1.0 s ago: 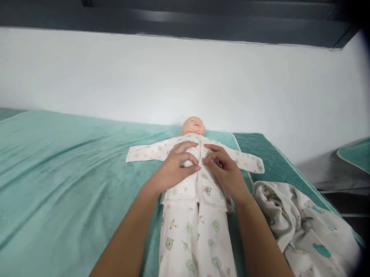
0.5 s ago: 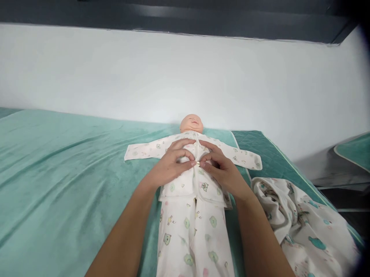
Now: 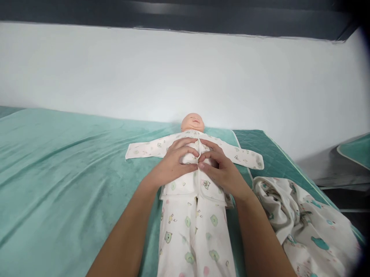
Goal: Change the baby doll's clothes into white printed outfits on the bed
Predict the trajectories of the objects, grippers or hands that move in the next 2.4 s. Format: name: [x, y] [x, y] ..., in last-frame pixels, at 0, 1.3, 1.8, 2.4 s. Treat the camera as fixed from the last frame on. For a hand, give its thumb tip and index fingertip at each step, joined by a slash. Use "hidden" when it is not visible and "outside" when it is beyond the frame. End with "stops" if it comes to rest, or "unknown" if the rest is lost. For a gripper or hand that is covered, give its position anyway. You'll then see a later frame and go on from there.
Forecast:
left hand: [199, 165]/[200, 160] [158, 142]/[159, 144] [167, 147]/[174, 138] [154, 147]/[160, 139]
right hand: [199, 163]/[199, 163] [228, 149]/[227, 149] [216, 147]/[212, 140] [212, 132]/[210, 126]

